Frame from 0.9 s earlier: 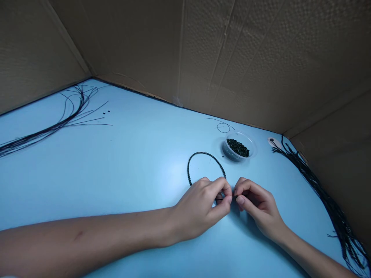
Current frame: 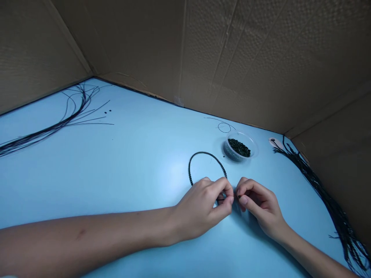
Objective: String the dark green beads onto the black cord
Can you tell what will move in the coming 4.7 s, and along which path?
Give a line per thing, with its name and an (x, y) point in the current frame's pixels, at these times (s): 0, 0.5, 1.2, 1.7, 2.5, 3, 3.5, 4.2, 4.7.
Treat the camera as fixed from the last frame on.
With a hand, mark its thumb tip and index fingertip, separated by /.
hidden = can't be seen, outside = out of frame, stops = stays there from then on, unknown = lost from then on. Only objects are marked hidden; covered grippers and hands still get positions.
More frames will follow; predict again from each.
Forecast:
black cord strung with dark green beads: (197, 153) (197, 153) (197, 153) (197, 153) (197, 153) (197, 153) (196, 153) (199, 152) (215, 157)

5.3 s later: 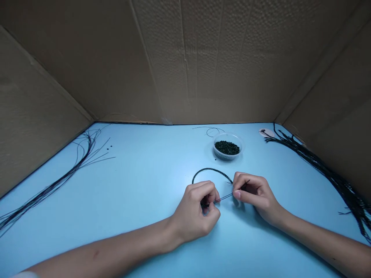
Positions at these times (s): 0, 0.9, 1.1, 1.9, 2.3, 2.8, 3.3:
black cord strung with dark green beads: (201, 170) (198, 162) (196, 162) (195, 162) (193, 162) stops
left hand: (213, 209)/(210, 207) (207, 201)/(215, 196) (220, 201)/(223, 200) (220, 202)/(222, 207) (221, 202)/(222, 205) (218, 198)/(219, 203) (217, 196)/(218, 201)
right hand: (232, 191)/(238, 199) (234, 195)/(238, 207) (233, 200)/(234, 210) (232, 204)/(232, 211) (232, 193)/(234, 200) (232, 138)/(226, 143) (232, 137)/(230, 142)

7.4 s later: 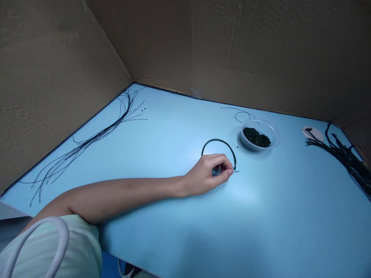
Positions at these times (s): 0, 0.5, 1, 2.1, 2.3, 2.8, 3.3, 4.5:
dark green bead: hidden hidden hidden (244, 173) (244, 172) (244, 173) (243, 182) (242, 182)
left hand: (232, 172)/(230, 176) (232, 172)/(230, 177) (230, 173)/(229, 177) (232, 177)/(231, 181) (232, 179)/(231, 183) stops

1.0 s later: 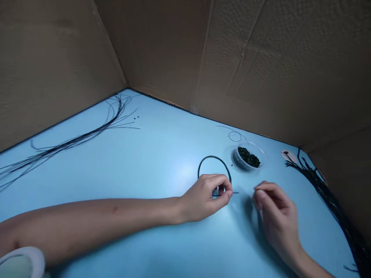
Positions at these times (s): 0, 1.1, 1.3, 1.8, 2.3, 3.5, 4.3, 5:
black cord strung with dark green beads: (206, 158) (214, 155) (214, 155) (215, 156) (210, 156) stops
dark green bead: hidden (242, 193) (241, 192) (241, 193) (242, 203) stops
left hand: (231, 193)/(230, 198) (232, 197)/(232, 201) (233, 200)/(232, 204) stops
right hand: (252, 190)/(247, 188) (243, 194)/(239, 194) (243, 193)/(242, 196) (243, 193)/(243, 197) (243, 202)/(243, 205) stops

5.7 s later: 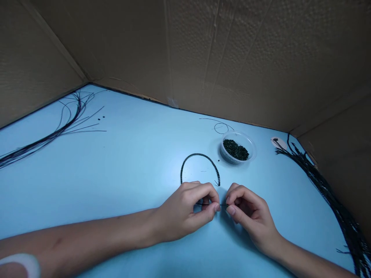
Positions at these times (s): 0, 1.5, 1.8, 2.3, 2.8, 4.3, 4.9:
left hand: (216, 206)/(218, 210) (215, 205)/(217, 209) (216, 205)/(216, 209) (211, 211)/(210, 215) (211, 211)/(210, 215) (213, 210)/(211, 215) (215, 207)/(216, 213)

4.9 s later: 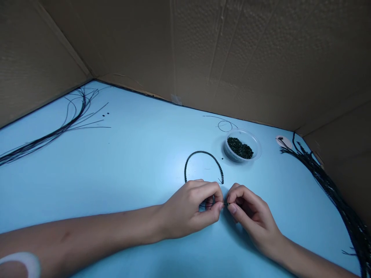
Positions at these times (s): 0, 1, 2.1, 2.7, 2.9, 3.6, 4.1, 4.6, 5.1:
black cord strung with dark green beads: (194, 153) (193, 152) (202, 158) (202, 161) (203, 163) (201, 160) (195, 156) (192, 154) (189, 153)
left hand: (219, 204)/(220, 211) (222, 204)/(222, 209) (219, 204)/(221, 208) (213, 208)/(215, 212) (210, 210)/(213, 213) (216, 209)/(222, 212) (207, 192)/(215, 199) (219, 203)/(223, 207) (218, 202)/(221, 209)
right hand: (230, 203)/(229, 209) (228, 205)/(231, 210) (232, 207)/(231, 202) (232, 204)/(234, 210) (231, 204)/(234, 211) (228, 205)/(228, 209) (236, 196)/(237, 202) (228, 202)/(228, 210) (226, 204)/(231, 214)

